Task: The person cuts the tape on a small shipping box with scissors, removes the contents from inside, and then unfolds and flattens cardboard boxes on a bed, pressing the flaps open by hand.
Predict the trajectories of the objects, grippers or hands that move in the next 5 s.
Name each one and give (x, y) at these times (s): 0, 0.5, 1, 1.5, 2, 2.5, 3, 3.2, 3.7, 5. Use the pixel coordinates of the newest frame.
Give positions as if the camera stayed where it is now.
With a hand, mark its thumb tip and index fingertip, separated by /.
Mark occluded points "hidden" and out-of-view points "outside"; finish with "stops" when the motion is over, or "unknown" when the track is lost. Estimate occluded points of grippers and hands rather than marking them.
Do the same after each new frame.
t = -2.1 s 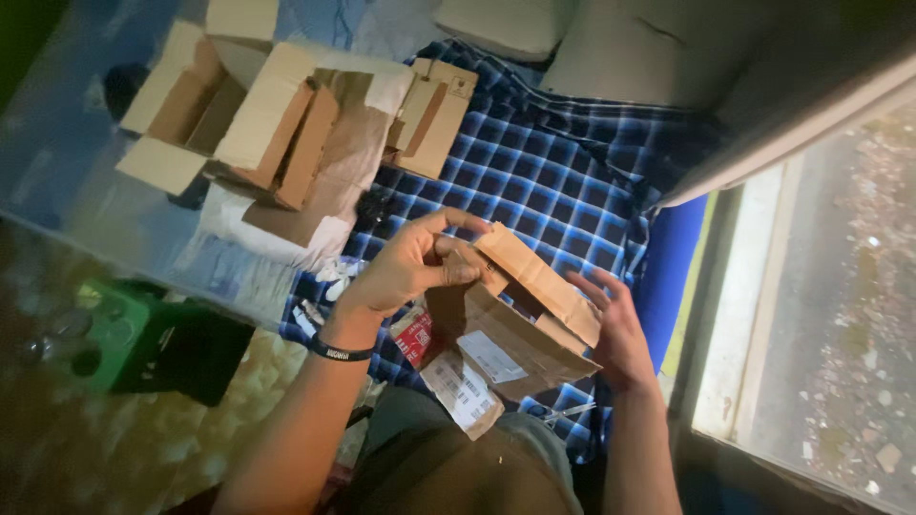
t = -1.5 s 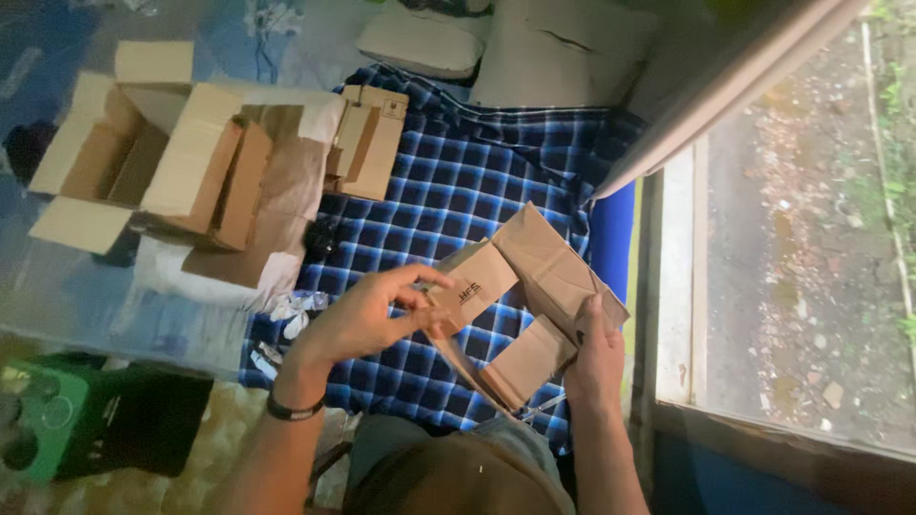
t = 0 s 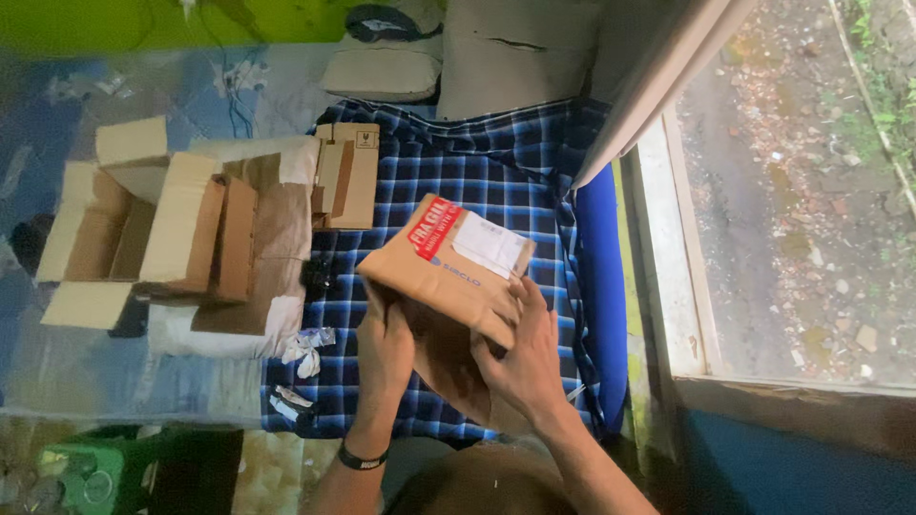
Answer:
brown cardboard box with red FRAGILE sticker: (449, 293) (441, 265) (414, 246) (427, 258) (421, 309) (431, 318) (437, 296) (469, 291) (473, 321) (435, 339)
left hand: (394, 300)/(378, 273) (399, 302)/(400, 281) (324, 306)/(366, 284) (377, 304)/(391, 283) (365, 325)/(380, 297) (386, 326)/(389, 296) (408, 322)/(390, 283) (396, 296)/(319, 268) (446, 277)/(440, 257) (448, 294)/(445, 255)
right hand: (477, 343)/(528, 277) (497, 318)/(534, 273) (498, 350)/(484, 294) (478, 333)/(504, 272) (492, 325)/(489, 277) (499, 319)/(485, 289) (525, 332)/(539, 321) (513, 339)/(523, 329) (501, 345)/(498, 335) (482, 341)/(476, 322)

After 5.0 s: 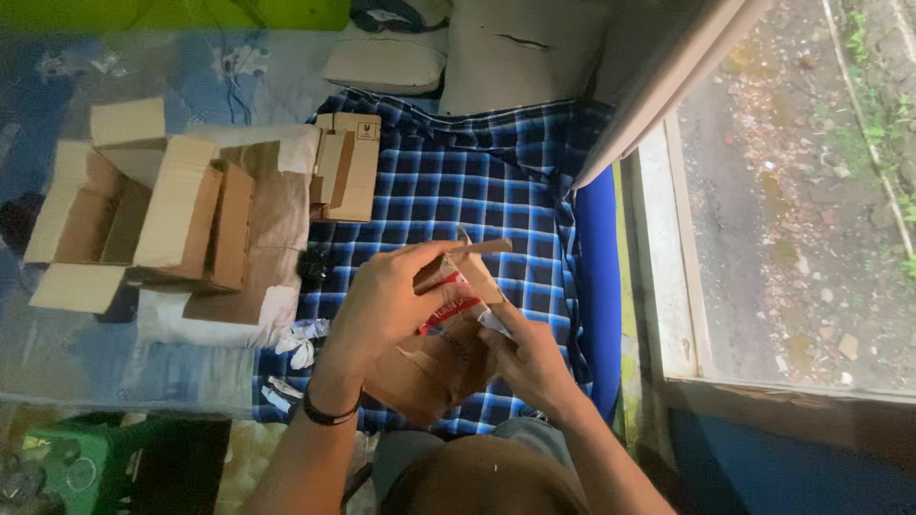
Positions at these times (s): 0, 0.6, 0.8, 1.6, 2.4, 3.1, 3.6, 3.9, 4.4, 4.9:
brown cardboard box with red FRAGILE sticker: (441, 332) (428, 308) (430, 304) (479, 255) (527, 270) (521, 269) (531, 279) (524, 286) (530, 314) (511, 287)
left hand: (457, 287)/(455, 248) (406, 248)/(406, 243) (408, 252)/(413, 250) (422, 310)/(420, 261) (453, 291)/(436, 269) (462, 285)/(459, 274) (501, 309)/(476, 286) (491, 309)/(487, 300) (502, 325)/(501, 334) (493, 301)/(493, 285)
right hand: (486, 336)/(481, 317) (513, 342)/(526, 334) (514, 335)/(536, 303) (562, 312)/(560, 306) (548, 304)/(534, 301) (546, 307)/(540, 284) (515, 324)/(542, 297) (533, 320)/(549, 293) (556, 310)/(545, 298) (541, 308)/(515, 299)

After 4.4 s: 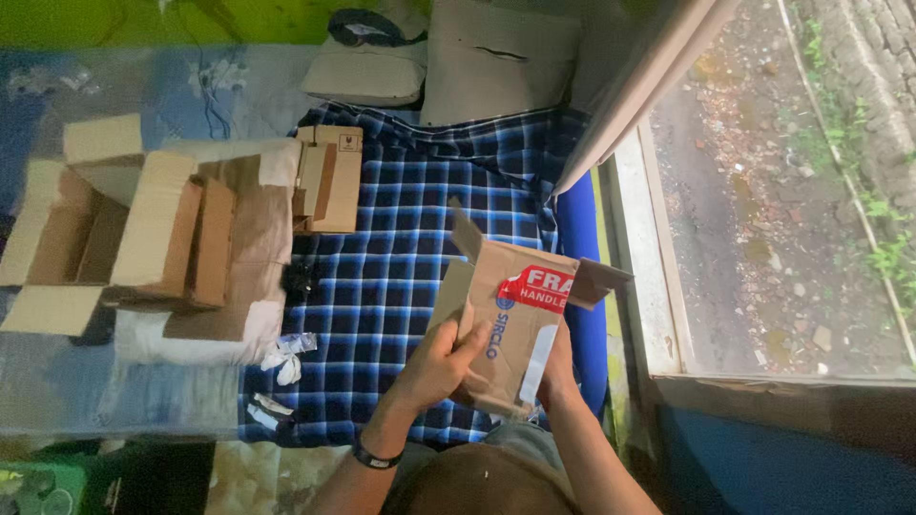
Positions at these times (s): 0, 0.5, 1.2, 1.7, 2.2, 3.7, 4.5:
brown cardboard box with red FRAGILE sticker: (512, 318) (492, 292) (527, 267) (526, 276) (543, 346) (448, 298) (449, 295)
left hand: (484, 330)/(484, 339) (474, 307)/(474, 291) (491, 352)/(449, 293) (496, 365)/(489, 331) (526, 441)/(541, 446) (450, 336)/(458, 322) (444, 324)/(455, 318)
right hand: (537, 312)/(527, 301) (523, 312)/(497, 304) (554, 293)/(540, 279) (596, 299)/(551, 266) (586, 301)/(543, 281) (504, 325)/(496, 295) (506, 324)/(484, 310)

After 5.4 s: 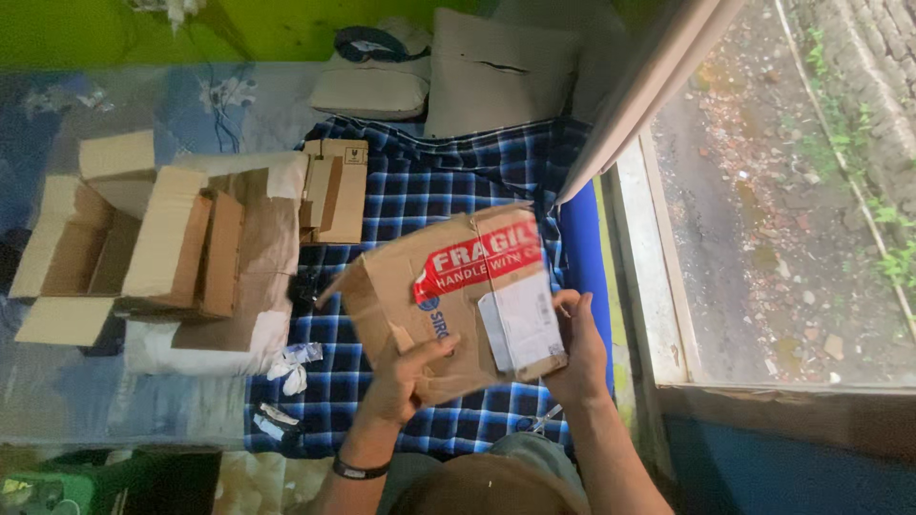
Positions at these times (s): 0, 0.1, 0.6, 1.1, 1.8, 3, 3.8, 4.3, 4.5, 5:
brown cardboard box with red FRAGILE sticker: (451, 303) (466, 308) (497, 315) (462, 298) (462, 298) (470, 279) (419, 283) (450, 267) (445, 267) (445, 249)
left hand: (446, 343)/(451, 316) (441, 342)/(458, 323) (459, 323)/(421, 290) (410, 300)/(368, 291) (390, 292)/(362, 290) (427, 328)/(425, 299) (387, 294)/(417, 277) (444, 306)/(441, 280) (420, 310)/(412, 271) (417, 315)/(382, 281)
right hand: (564, 300)/(542, 302) (541, 304)/(525, 307) (549, 305)/(524, 297) (548, 322)/(516, 317) (490, 351)/(491, 347) (496, 326)/(497, 307) (481, 337)/(511, 291) (482, 330)/(483, 316) (495, 319)/(487, 304) (516, 307)/(507, 303)

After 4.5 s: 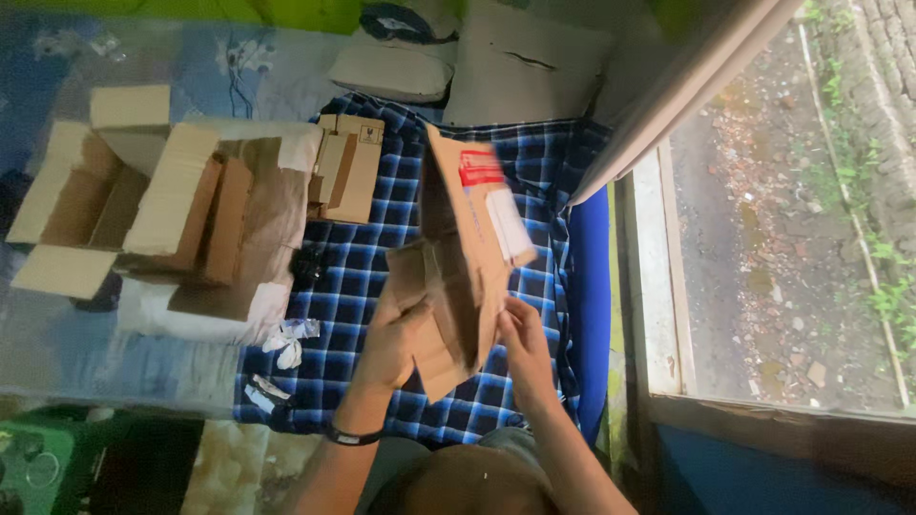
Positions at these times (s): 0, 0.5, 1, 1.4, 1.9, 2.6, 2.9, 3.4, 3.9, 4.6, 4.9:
brown cardboard box with red FRAGILE sticker: (461, 260) (463, 242) (474, 249) (480, 269) (485, 263) (488, 262) (503, 265) (476, 264) (462, 272) (427, 267) (447, 281)
left hand: (433, 300)/(428, 261) (430, 305)/(399, 268) (451, 341)/(458, 333) (469, 315)/(467, 286) (426, 288)/(408, 257) (435, 291)/(417, 260) (439, 296)/(425, 263) (422, 297)/(409, 267) (412, 301)/(401, 265) (395, 295)/(382, 268) (431, 327)/(423, 291)
right hand: (504, 316)/(497, 301) (527, 307)/(518, 302) (541, 311)/(531, 308) (547, 313)/(539, 311) (536, 308)/(533, 309) (515, 340)/(495, 318) (531, 344)/(501, 331) (526, 333)/(510, 318) (523, 316)/(514, 312) (520, 314)/(554, 289) (482, 311)/(529, 262)

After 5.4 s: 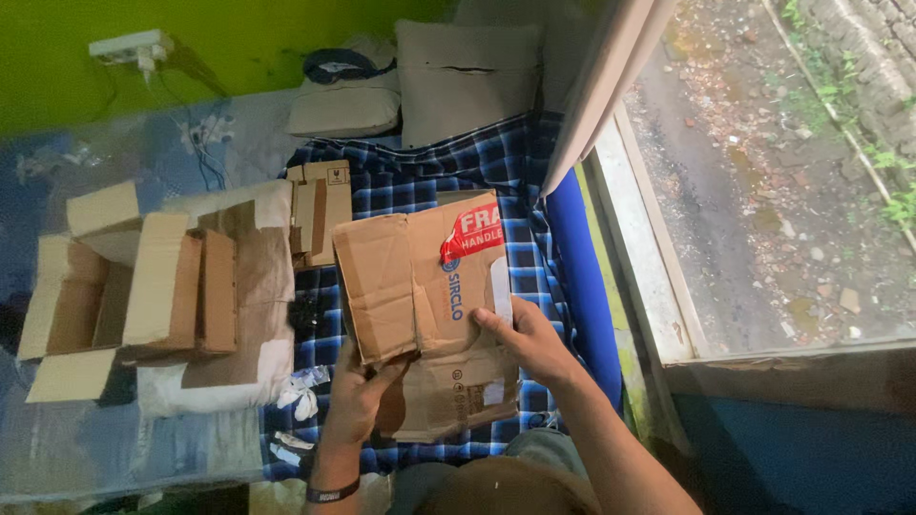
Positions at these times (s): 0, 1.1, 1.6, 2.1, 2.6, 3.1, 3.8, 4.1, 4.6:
brown cardboard box with red FRAGILE sticker: (429, 308) (465, 337) (446, 354) (416, 358) (410, 355) (454, 299) (378, 288) (345, 252) (340, 213)
left hand: (401, 362)/(388, 319) (439, 357)/(444, 345) (430, 318)/(419, 303) (355, 296)/(330, 286) (376, 216)/(372, 242) (426, 296)/(341, 270) (351, 288)/(349, 282) (310, 250)/(296, 245) (307, 228)/(295, 226)
right hand: (480, 313)/(470, 314) (467, 340)/(463, 294) (468, 336)/(469, 315) (480, 351)/(494, 315) (477, 337)/(497, 340) (507, 301)/(505, 317) (417, 283)/(415, 287) (378, 252)/(380, 255) (358, 209)/(363, 211)

